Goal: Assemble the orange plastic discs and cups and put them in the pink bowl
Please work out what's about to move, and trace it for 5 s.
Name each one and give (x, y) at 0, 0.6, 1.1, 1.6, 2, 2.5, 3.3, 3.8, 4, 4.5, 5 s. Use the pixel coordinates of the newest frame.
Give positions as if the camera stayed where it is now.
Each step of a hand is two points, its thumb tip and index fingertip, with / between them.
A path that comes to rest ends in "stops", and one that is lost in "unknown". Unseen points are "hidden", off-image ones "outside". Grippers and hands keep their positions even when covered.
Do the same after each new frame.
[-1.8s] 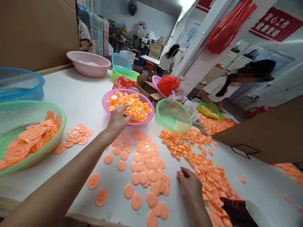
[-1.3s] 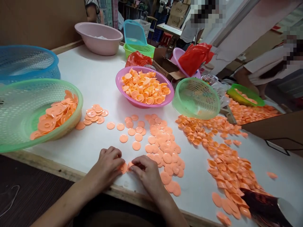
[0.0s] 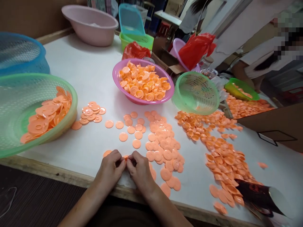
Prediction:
orange plastic disc: (107, 154) (107, 154) (109, 156) (131, 162) (130, 161) (132, 155) (146, 114) hidden hidden hidden hidden
small orange plastic cup: hidden hidden (195, 141) (135, 158) (132, 159) (133, 157) (149, 115) hidden hidden hidden hidden
bunch of orange plastic discs: (92, 113) (92, 113) (92, 113) (92, 113) (92, 113) (92, 113) (82, 115) (117, 142) (113, 156) (122, 158) (109, 156)
left hand: (125, 158)/(122, 166) (151, 86)/(141, 77) (111, 158)/(112, 148) (129, 165)/(134, 157) (130, 162)/(129, 162) (128, 158)/(128, 164) (108, 113)/(104, 102) (124, 152)/(123, 134) (109, 157)/(103, 137) (124, 172)/(127, 148) (135, 182)/(142, 158)
right hand: (129, 160)/(129, 163) (177, 150)/(171, 148) (195, 135)/(196, 137) (139, 157)/(136, 160) (136, 159)/(136, 163) (136, 159)/(135, 163) (148, 114)/(151, 119) (194, 136)/(199, 132) (202, 153)/(201, 150) (203, 158)/(203, 157) (202, 158)/(201, 157)

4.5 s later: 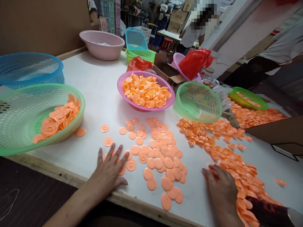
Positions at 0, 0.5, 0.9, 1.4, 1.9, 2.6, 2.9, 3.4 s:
bunch of orange plastic discs: (122, 163) (110, 160) stops
small orange plastic cup: hidden (203, 172) (144, 163) (142, 163) (142, 163) (154, 183) (156, 152) hidden
orange plastic disc: hidden (140, 166) (140, 164) (143, 160) (142, 160) (154, 176) (156, 150) hidden
left hand: (123, 179)/(128, 154) (134, 190)/(142, 164) (139, 163)/(139, 163) (140, 160)/(138, 166) (140, 162)/(141, 163) (153, 185)/(153, 173) (158, 150)/(156, 146) (150, 90)/(143, 83)
right hand: (207, 169)/(207, 168) (204, 168)/(204, 167) (146, 162)/(144, 165) (144, 161)/(145, 168) (145, 162)/(143, 168) (159, 184)/(157, 174) (161, 170)/(162, 159) (224, 183)/(218, 178)

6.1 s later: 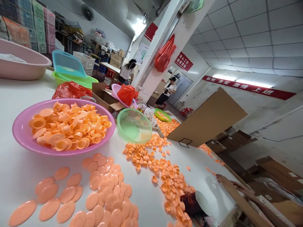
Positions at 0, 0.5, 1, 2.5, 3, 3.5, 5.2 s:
small orange plastic cup: hidden hidden hidden (162, 184) (136, 203) outside hidden

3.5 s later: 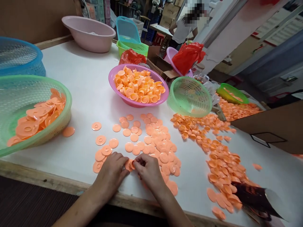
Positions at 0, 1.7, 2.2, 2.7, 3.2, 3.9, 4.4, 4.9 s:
orange plastic disc: hidden (118, 142) (126, 150) (126, 150) (124, 157) (121, 152) (122, 154) hidden
small orange plastic cup: hidden hidden hidden (207, 162) (161, 161) (126, 153) (125, 155) hidden
left hand: (127, 166)/(128, 167) (113, 142)/(115, 140) unknown
right hand: (136, 164)/(135, 167) (203, 180)/(203, 181) (209, 178)/(204, 175) (208, 157)/(209, 161) (161, 160)/(161, 161) (128, 156)/(128, 160) (127, 156)/(127, 159) (183, 129)/(179, 125)

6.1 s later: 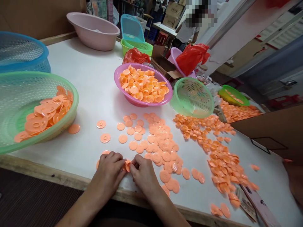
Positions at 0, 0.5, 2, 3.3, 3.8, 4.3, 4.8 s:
orange plastic disc: (126, 166) (129, 160) (144, 175) hidden hidden hidden hidden
small orange plastic cup: (129, 165) (129, 163) (143, 180) hidden hidden hidden hidden
orange plastic disc: hidden hidden (112, 164) (119, 163) (131, 169) stops
orange plastic disc: hidden (100, 168) (100, 168) hidden hidden (116, 159) (111, 160)
small orange plastic cup: hidden hidden hidden hidden (215, 179) (191, 165) (114, 160)
left hand: (126, 167)/(128, 166) (126, 161)/(125, 168) (140, 183)/(145, 172) (116, 162)/(119, 158) unknown
right hand: (133, 165)/(132, 169) (131, 164)/(132, 168) (143, 177)/(143, 173) (201, 176)/(198, 173) (220, 180)/(216, 175) (187, 165)/(184, 167) (116, 165)/(111, 167)

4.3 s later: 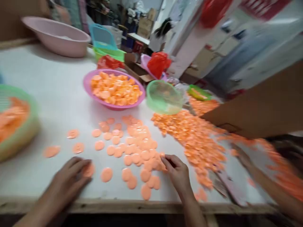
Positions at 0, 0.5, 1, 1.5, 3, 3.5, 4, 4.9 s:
orange plastic disc: (88, 170) (82, 173) (84, 166) (84, 169) hidden hidden hidden hidden
small orange plastic cup: (162, 157) (84, 171) (83, 167) (81, 172) hidden hidden hidden hidden
orange plastic disc: (78, 148) (78, 148) (78, 148) (78, 148) (78, 148) (83, 166) (84, 172) (79, 173)
orange plastic disc: (72, 134) (72, 134) (72, 134) (72, 134) (72, 134) (74, 148) (75, 154) (75, 154)
small orange plastic cup: hidden hidden hidden hidden (163, 132) (118, 144) (84, 170) (80, 177)
left hand: (87, 177)/(88, 166) (78, 175)/(85, 168) (80, 168)/(79, 175) (82, 174)/(88, 166) (105, 88)/(101, 85) (79, 157)/(84, 146) (79, 174)/(83, 178) (84, 169)/(83, 162)
right hand: (159, 158)/(157, 160) (86, 176)/(80, 180) (80, 177)/(78, 184) (87, 183)/(75, 182) (163, 130)/(164, 131) (120, 141)/(120, 143) (90, 165)/(86, 171) (89, 171)/(86, 174)

